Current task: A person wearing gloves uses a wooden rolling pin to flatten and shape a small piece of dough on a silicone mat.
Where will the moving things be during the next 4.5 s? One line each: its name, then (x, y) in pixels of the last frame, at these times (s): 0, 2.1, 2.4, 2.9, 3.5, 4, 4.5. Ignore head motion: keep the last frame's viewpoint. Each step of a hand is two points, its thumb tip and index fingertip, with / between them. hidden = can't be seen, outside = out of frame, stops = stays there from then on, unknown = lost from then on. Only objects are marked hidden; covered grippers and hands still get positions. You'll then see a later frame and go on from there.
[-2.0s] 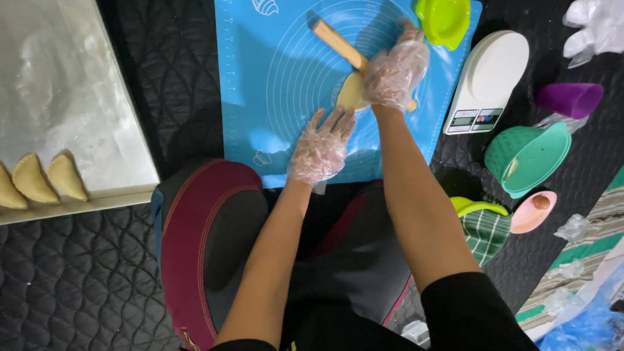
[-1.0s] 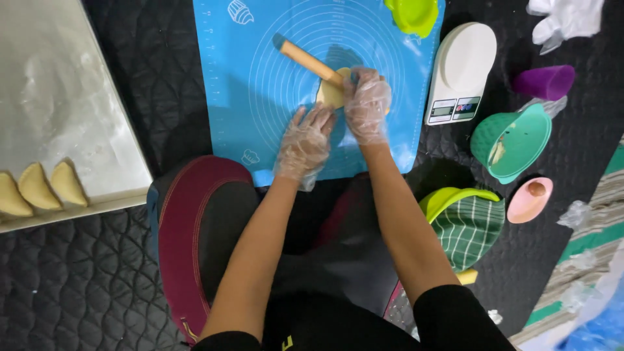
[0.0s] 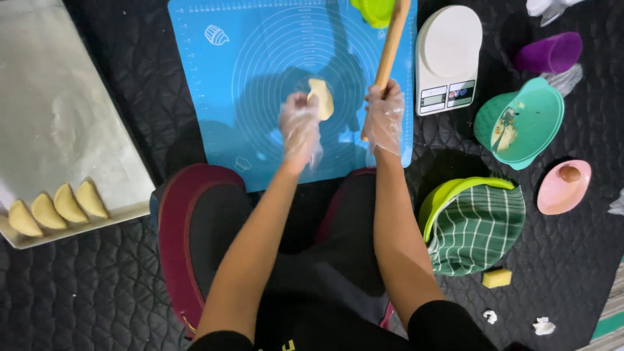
wooden rolling pin: (384, 70) (321, 85) (316, 79) (320, 74) (322, 69) (327, 66) (329, 58)
flattened piece of dough: (320, 99) (310, 102) (306, 100) (308, 99) (310, 98) stops
left hand: (315, 97)/(310, 102) (306, 142)/(310, 118) stops
right hand: (375, 86)/(375, 84) (341, 80)/(340, 72) (329, 64)/(330, 62) (336, 61)/(335, 53) (339, 58)/(339, 49) (340, 54)/(341, 45) (343, 47)/(349, 37)

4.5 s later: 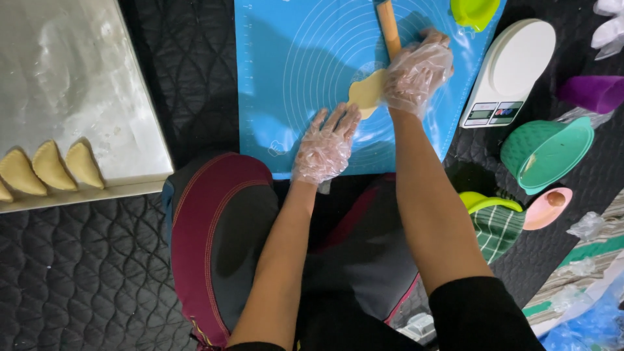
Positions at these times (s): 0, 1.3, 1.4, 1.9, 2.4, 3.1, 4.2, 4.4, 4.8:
wooden rolling pin: (396, 54) (370, 112) (369, 105) (374, 88) (376, 74) (384, 51) (376, 89) (378, 83) (386, 77)
flattened piece of dough: (369, 94) (358, 97) (356, 93) (358, 101) (361, 97) (366, 94) stops
left hand: (350, 138)/(361, 114) (349, 155)/(364, 130) (348, 151)/(362, 125) (347, 149)/(365, 125) (347, 147)/(363, 123) (349, 147)/(364, 122) (342, 154)/(359, 128) (346, 160)/(364, 126) (339, 162)/(365, 129)
right hand: (417, 47)/(426, 37) (367, 80)/(379, 70) (372, 73)/(382, 55) (387, 45)/(392, 28) (395, 28)/(401, 10) (408, 1)/outside (399, 79)/(415, 61) (398, 75)/(414, 52) (407, 66)/(419, 44)

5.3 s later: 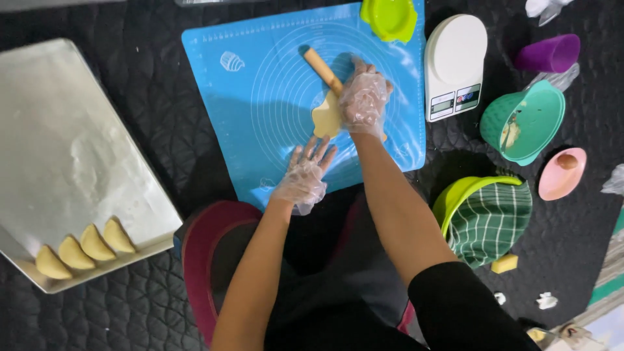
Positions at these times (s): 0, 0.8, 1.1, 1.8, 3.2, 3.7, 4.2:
wooden rolling pin: (345, 96) (343, 103) (343, 105) (339, 109) (354, 92) (398, 144) (365, 136)
flattened piece of dough: (328, 115) (328, 119) (324, 122) (327, 116) (338, 112) (343, 123) (329, 122)
left hand: (324, 184)/(334, 146) (318, 188)/(340, 150) (320, 192)/(340, 153) (310, 159)/(314, 142) (324, 118)/(324, 122) (341, 130)/(337, 115) (323, 124)/(314, 107)
right hand: (354, 80)/(355, 59) (346, 93)/(346, 77) (343, 85)/(346, 71) (338, 121)/(345, 111) (347, 93)/(352, 82) (401, 131)/(395, 127) (357, 137)/(361, 122)

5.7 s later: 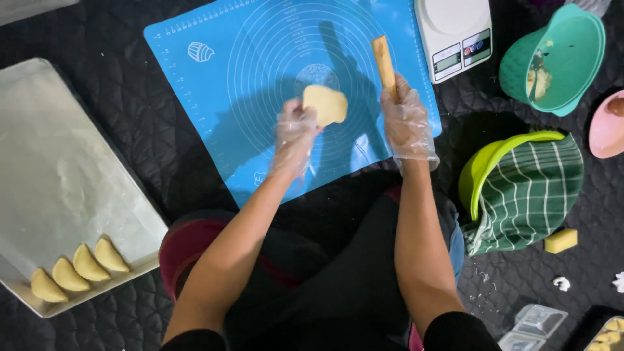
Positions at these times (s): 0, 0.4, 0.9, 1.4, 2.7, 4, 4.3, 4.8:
wooden rolling pin: (394, 100) (343, 111) (333, 117) (334, 106) (337, 73) stops
flattened piece of dough: (325, 104) (300, 108) (308, 104) (306, 109) (314, 114) stops
blue silicone baking mat: (302, 71) (302, 71) (302, 71) (302, 71) (302, 71) (302, 69) (305, 87) (310, 98)
left hand: (310, 107)/(305, 102) (337, 148)/(314, 120) (319, 148)/(311, 123) (321, 160)/(313, 127) (279, 160)/(271, 166) (233, 181)/(209, 176) (225, 212)/(205, 190) (226, 201)/(213, 191)
right hand: (381, 93)/(390, 77) (314, 113)/(321, 97) (316, 105)/(328, 91) (331, 85)/(333, 47) (371, 47)/(370, 29) (430, 121)/(433, 112) (434, 155)/(430, 139) (436, 160)/(428, 147)

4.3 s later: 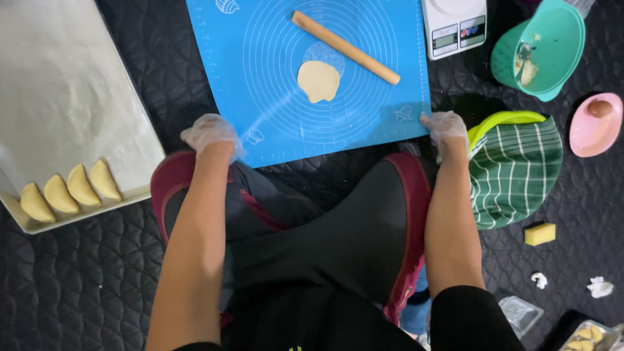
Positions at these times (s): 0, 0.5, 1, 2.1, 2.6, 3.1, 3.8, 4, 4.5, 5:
wooden rolling pin: (346, 48) (346, 48) (352, 51) (334, 92) (340, 80) (347, 60) (344, 93) (336, 101) (338, 83) (335, 82)
flattened piece of dough: (319, 81) (319, 81) (324, 84) (316, 96) (321, 95) (327, 93) (326, 93) (323, 86) (325, 93) (318, 92)
blue silicone baking mat: (314, 51) (318, 63) (314, 56) stops
left hand: (226, 147)/(210, 127) (229, 137)/(217, 130) (305, 120)/(328, 98) (324, 140)/(326, 114) (330, 143)/(327, 115) (324, 145)/(327, 117) (317, 127)/(321, 106) (321, 131)/(322, 111) (328, 140)/(324, 112) (331, 143)/(326, 112)
right hand: (427, 134)/(424, 119) (428, 139)/(421, 127) (358, 57)/(357, 47) (323, 46)/(332, 28) (325, 32)/(333, 12) (323, 9)/outside (331, 82)/(340, 81) (325, 68)/(340, 39) (335, 40)/(347, 13) (320, 43)/(337, 19)

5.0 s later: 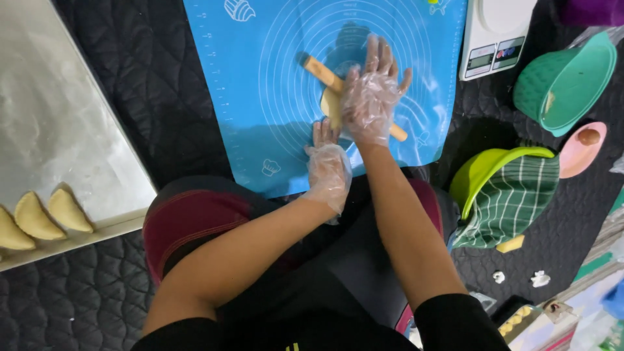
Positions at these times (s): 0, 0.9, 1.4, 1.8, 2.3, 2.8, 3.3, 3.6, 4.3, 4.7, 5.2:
wooden rolling pin: (355, 99) (362, 90) (358, 97) (368, 86) (373, 81) (410, 94) (431, 102) (428, 109) (424, 97) (411, 108) (419, 104)
flattened piece of dough: (332, 105) (337, 105) (334, 107) (343, 103) (345, 103) (348, 99) (372, 122) (353, 109) (358, 91) (356, 83) (370, 95)
left hand: (339, 161)/(337, 126) (335, 162)/(334, 129) (325, 155)/(331, 130) (326, 151)/(331, 146) (325, 129)/(323, 117) (332, 86)/(336, 84) (370, 115)/(370, 117) (348, 106)/(340, 96) (349, 109)/(340, 83) (349, 81)/(325, 55) (370, 94)/(361, 90)
right hand: (354, 67)/(375, 36) (364, 44)/(394, 10) (359, 60)/(390, 30) (376, 59)/(402, 26) (380, 100)/(389, 88) (412, 110)/(415, 111) (430, 104)/(396, 112) (362, 112)/(363, 108) (412, 86)/(430, 71) (401, 96)/(404, 83) (410, 95)/(416, 83)

